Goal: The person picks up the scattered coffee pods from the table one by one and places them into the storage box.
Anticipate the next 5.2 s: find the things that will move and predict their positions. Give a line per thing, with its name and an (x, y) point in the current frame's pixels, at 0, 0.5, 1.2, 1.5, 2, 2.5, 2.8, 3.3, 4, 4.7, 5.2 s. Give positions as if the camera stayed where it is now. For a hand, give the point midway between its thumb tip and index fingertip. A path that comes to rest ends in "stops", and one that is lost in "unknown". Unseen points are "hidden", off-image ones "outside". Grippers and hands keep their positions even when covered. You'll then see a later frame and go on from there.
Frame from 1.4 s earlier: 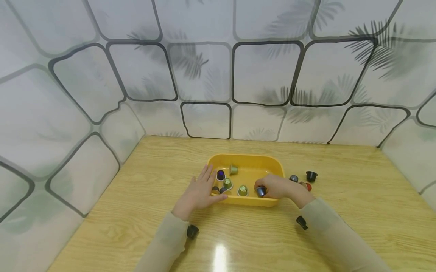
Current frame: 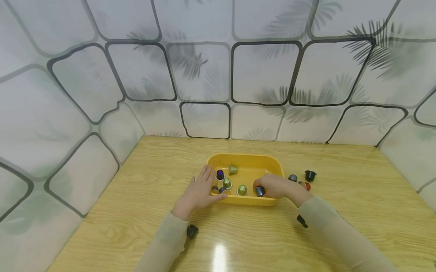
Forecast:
right hand: (257, 193) (257, 193) (259, 185) (260, 180) (268, 176) (282, 178) (291, 180) (296, 182) (298, 184) (300, 188) (300, 190)

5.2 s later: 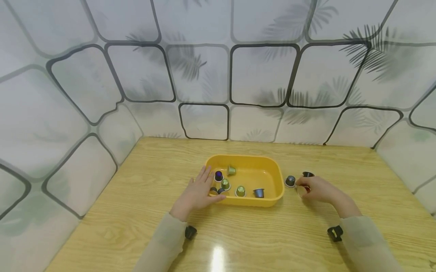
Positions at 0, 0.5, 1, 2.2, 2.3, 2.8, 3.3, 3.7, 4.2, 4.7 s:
red coffee pod: (304, 190) (304, 192) (304, 192) (292, 179) (291, 179) (281, 176) (270, 176) (262, 177) (258, 180) (256, 184)
right hand: (298, 190) (298, 195) (298, 195) (287, 180) (285, 180) (274, 177) (264, 177) (257, 178) (252, 181) (250, 184)

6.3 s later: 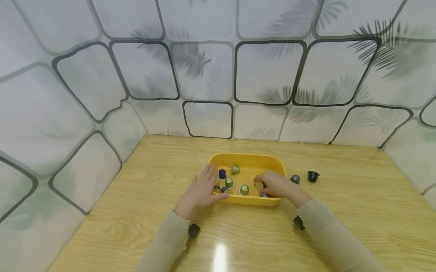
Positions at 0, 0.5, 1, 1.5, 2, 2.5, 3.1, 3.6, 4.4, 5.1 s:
right hand: (255, 187) (255, 185) (258, 178) (266, 175) (284, 173) (288, 175) (290, 179) (290, 184) (291, 185) (290, 179)

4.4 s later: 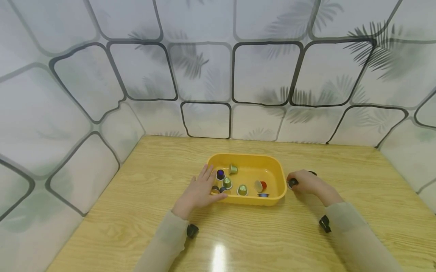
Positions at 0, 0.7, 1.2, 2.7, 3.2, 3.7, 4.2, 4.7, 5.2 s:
dark blue-gray coffee pod: (292, 182) (292, 176) (294, 170) (249, 173) (248, 176) (248, 178) (247, 180) stops
right hand: (288, 185) (288, 178) (290, 171) (246, 174) (245, 178) (245, 181) stops

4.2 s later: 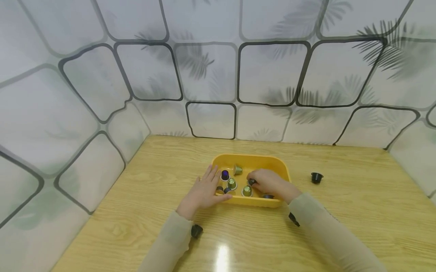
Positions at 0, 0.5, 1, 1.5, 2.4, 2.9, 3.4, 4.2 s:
right hand: (250, 184) (251, 185) (249, 184) (250, 182) (274, 168) (296, 169) (310, 172) (311, 178)

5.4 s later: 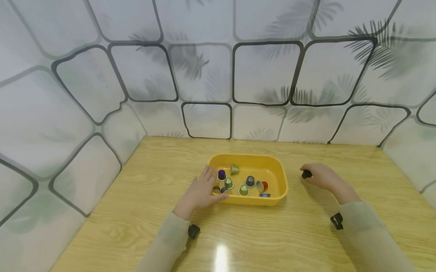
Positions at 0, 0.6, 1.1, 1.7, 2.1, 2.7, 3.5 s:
black coffee pod: (307, 175) (301, 167) (291, 165) (273, 165) (266, 169) (263, 175) (262, 176)
right hand: (302, 175) (297, 168) (288, 165) (270, 167) (262, 170) (259, 176) (259, 176)

